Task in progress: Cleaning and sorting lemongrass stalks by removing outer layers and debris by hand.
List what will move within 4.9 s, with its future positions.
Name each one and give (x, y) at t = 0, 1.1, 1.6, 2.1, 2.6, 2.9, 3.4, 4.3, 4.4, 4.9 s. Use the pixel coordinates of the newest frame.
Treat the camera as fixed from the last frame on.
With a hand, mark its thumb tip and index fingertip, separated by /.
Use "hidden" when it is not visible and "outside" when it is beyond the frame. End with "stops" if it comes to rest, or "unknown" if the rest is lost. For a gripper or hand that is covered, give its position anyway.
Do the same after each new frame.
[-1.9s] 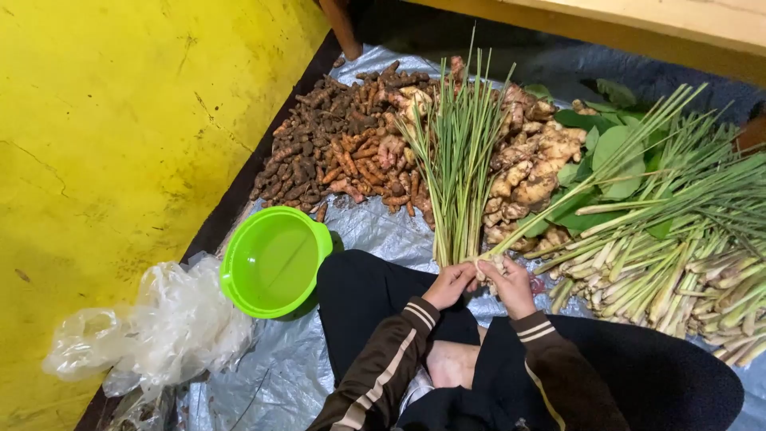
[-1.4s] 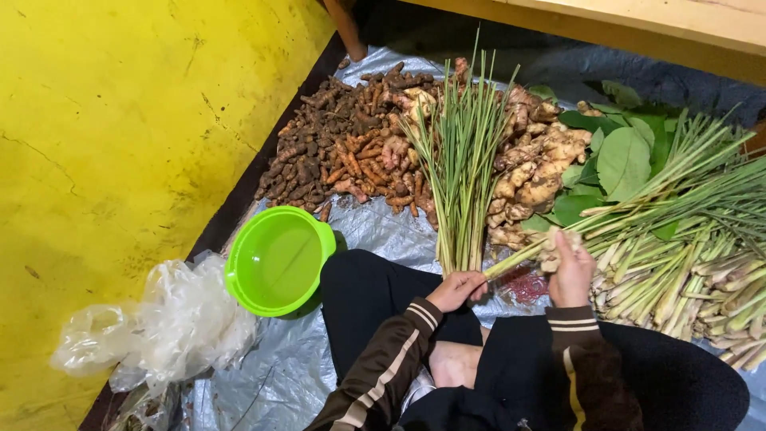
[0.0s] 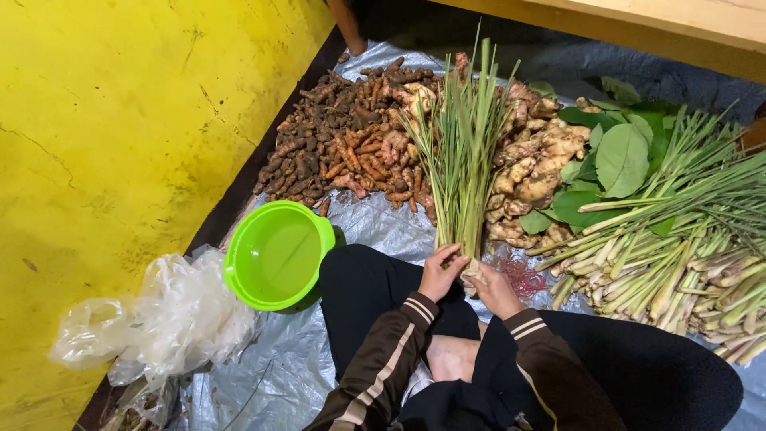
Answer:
beige wiping cloth: (473, 274) (696, 252) (678, 254) (642, 243) (593, 245) (511, 284) (487, 303) (511, 267) (503, 264) (524, 262)
lemongrass stalk: hidden (697, 190) (697, 190) (707, 187) (689, 159) (627, 215) (607, 242) (596, 175) (578, 167) (590, 180)
left hand: (468, 259)/(462, 244) (472, 231)/(459, 209) (590, 213)/(598, 194) (601, 225)/(597, 223) (563, 241)/(558, 233) (507, 277)/(503, 269) (475, 307)/(482, 298) (483, 279)/(490, 284) (487, 285)/(490, 274) (505, 275)/(512, 278)
right hand: (464, 281)/(466, 265) (739, 256)/(726, 253) (713, 252)/(705, 248) (702, 244)/(674, 228) (629, 239)/(612, 223) (524, 274)/(518, 267) (486, 289)/(492, 284) (512, 258)/(511, 247) (502, 258)/(514, 244) (523, 250)/(521, 248)

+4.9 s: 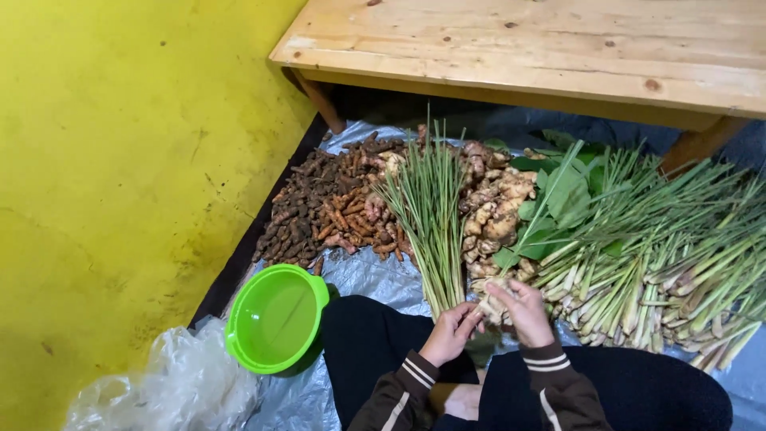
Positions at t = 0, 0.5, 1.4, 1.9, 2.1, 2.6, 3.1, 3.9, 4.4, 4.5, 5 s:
beige wiping cloth: (494, 300) (511, 280) (450, 308) (479, 275) (474, 273) (454, 293) (461, 294) (441, 316) (462, 300) (489, 282) (528, 264)
lemongrass stalk: (535, 221) (531, 244) (471, 217) (498, 225) (499, 219) (459, 213) (489, 201) (440, 226) hidden hidden hidden
left hand: (479, 315)/(485, 317) (475, 326)/(485, 332) (440, 305)/(452, 307) (454, 311)/(462, 322) (447, 310)/(456, 314) (446, 302)/(454, 301) (435, 282)/(418, 284) (427, 267)/(419, 259) (436, 275)/(424, 271) (436, 275)/(426, 273) (440, 278)/(430, 275)
right hand: (491, 290)/(490, 288) (512, 267)/(511, 262) (440, 299)/(444, 295) (482, 254)/(483, 253) (476, 253)/(477, 255) (450, 279)/(451, 278) (459, 283)/(464, 273) (437, 310)/(442, 294) (456, 294)/(461, 286) (484, 277)/(497, 270) (531, 254)/(540, 260)

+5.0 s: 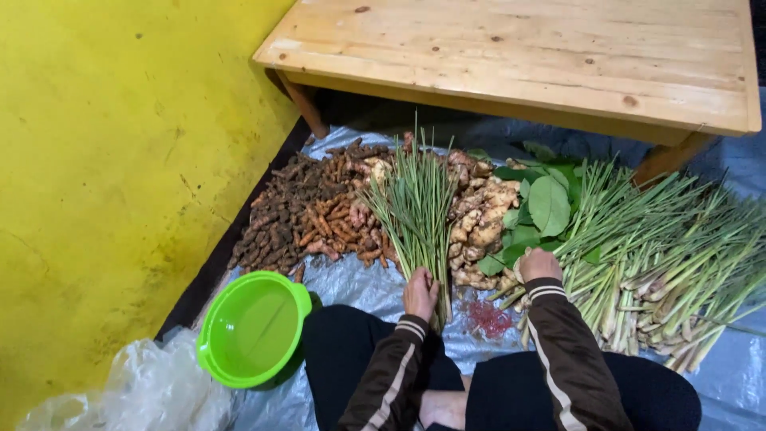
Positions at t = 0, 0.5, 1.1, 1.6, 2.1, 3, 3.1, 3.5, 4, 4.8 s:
beige wiping cloth: (522, 267) (509, 273) (471, 290) (484, 273) (460, 265) (474, 270) (480, 261) (491, 240) (465, 262) (438, 302)
lemongrass stalk: (598, 230) (582, 224) (467, 190) (413, 197) (412, 190) (492, 200) (495, 198) (513, 193) (506, 188) (412, 214)
left hand: (438, 282)/(429, 279) (463, 280)/(469, 276) (463, 294)/(459, 283) (454, 292)/(452, 282) (448, 286)/(450, 280) (465, 298)/(467, 297) (466, 298)/(469, 297) (465, 288)/(472, 281) (449, 278)/(462, 289) (422, 264)/(424, 260)
right hand: (525, 257)/(533, 263) (496, 261)/(515, 252) (466, 285)/(468, 268) (510, 259)/(501, 255) (474, 269)/(471, 243) (470, 255)/(474, 245) (477, 246)/(481, 236) (494, 224)/(497, 216) (461, 253)/(463, 246) (434, 308)/(438, 293)

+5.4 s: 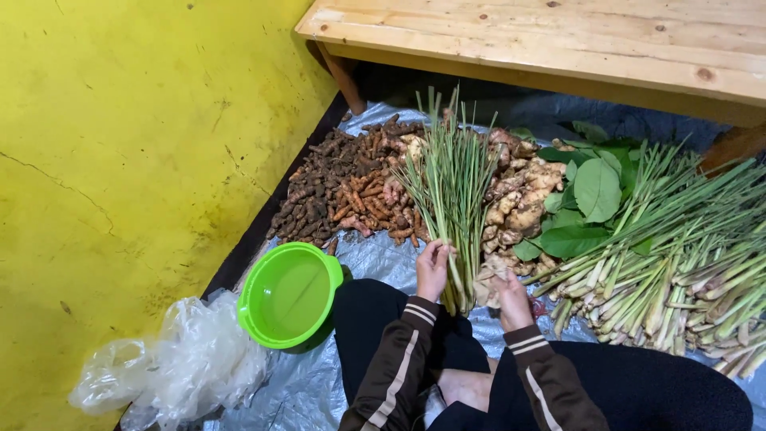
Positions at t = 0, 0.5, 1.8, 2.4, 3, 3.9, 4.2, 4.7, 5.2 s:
beige wiping cloth: (490, 283) (609, 263) (584, 269) (535, 277) (575, 255) (566, 245) (565, 249) (516, 289) (488, 298)
lemongrass stalk: hidden hidden (619, 218) (596, 203) (612, 232) (612, 203) (616, 204) (552, 191) (465, 202)
left hand: (445, 246)/(449, 240) (453, 255)/(448, 242) (547, 282)/(549, 278) (524, 286)/(528, 277) (525, 294)/(528, 286) (520, 287)/(525, 286) (522, 280)/(521, 277) (495, 269)/(495, 273) (482, 264)/(480, 258)
right hand: (493, 278)/(495, 265) (641, 247)/(632, 240) (611, 253)/(599, 251) (529, 266)/(529, 261) (591, 241)/(589, 241) (578, 228)/(572, 232) (569, 233)/(565, 235) (513, 277)/(513, 265) (491, 301)/(486, 286)

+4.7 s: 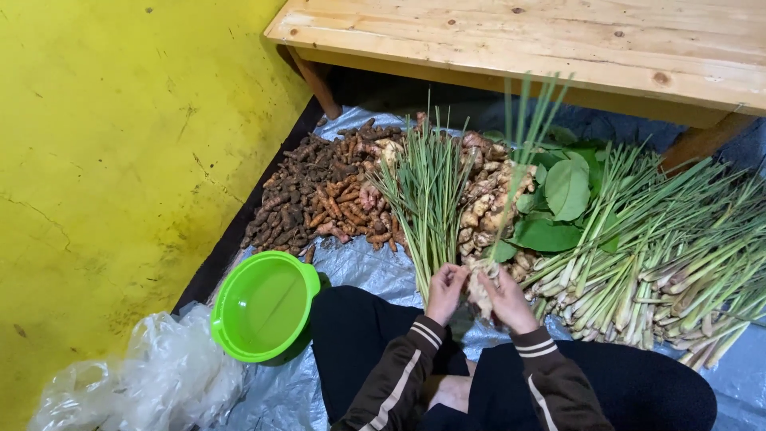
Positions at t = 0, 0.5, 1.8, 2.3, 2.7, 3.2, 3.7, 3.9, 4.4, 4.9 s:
beige wiping cloth: (482, 287) (458, 298) (466, 259) (572, 192) (590, 207) (594, 249) (564, 255) (545, 253) (511, 259) (533, 266)
lemongrass stalk: (512, 192) (432, 205) hidden hidden hidden hidden hidden hidden hidden hidden
lemongrass stalk: hidden hidden hidden hidden hidden hidden (575, 213) (551, 211) (554, 214) (566, 228)
green leaf: hidden (464, 269) (461, 289) (552, 215) (559, 206) stops
left hand: (463, 269)/(463, 273) (450, 265)/(448, 258) (448, 276)/(444, 271) (463, 276)/(457, 272) (471, 266)/(462, 261) (521, 292)/(516, 277) (529, 256)/(534, 246) (511, 250)/(516, 229) (498, 250)/(499, 246) (509, 276)/(509, 270)
right hand: (479, 276)/(479, 264) (461, 300)/(456, 286) (464, 268)/(462, 261) (574, 191)/(577, 187) (598, 188)/(619, 187) (627, 243)/(609, 229) (593, 249)/(582, 241) (567, 247)/(557, 240) (523, 256)/(516, 250) (543, 246)/(543, 244)

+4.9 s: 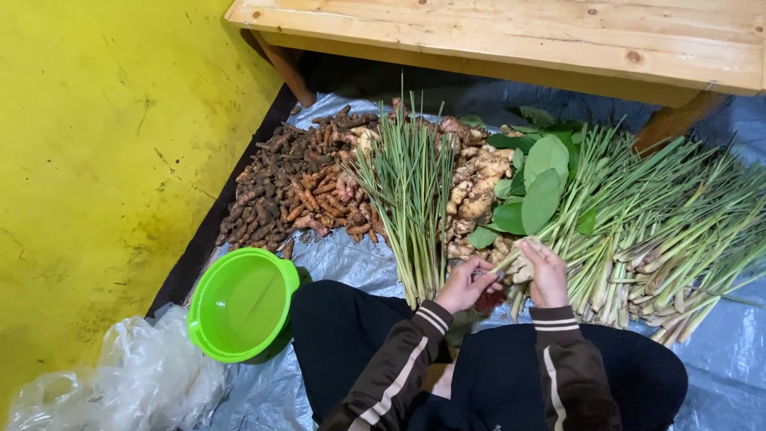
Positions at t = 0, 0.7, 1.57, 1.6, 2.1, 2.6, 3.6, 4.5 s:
beige wiping cloth: (518, 263) (500, 261) (473, 274) (473, 274) (474, 279) (495, 267) (566, 254) (566, 251)
lemongrass stalk: (551, 225) (538, 214) (459, 200) (457, 200) (444, 208) (459, 205) stops
left hand: (494, 275)/(494, 268) (478, 276)/(476, 266) (471, 255)/(465, 248) (469, 253)/(464, 248) (463, 236)/(461, 234) (466, 242)/(460, 238) (483, 258)/(477, 260) (516, 262)/(518, 250)
right hand: (527, 243)/(528, 241) (495, 252)/(495, 249) (462, 278)/(474, 269) (463, 278)/(475, 269) (476, 267)/(472, 261) (492, 255)/(495, 253) (553, 257)/(569, 255) (585, 241)/(575, 230)

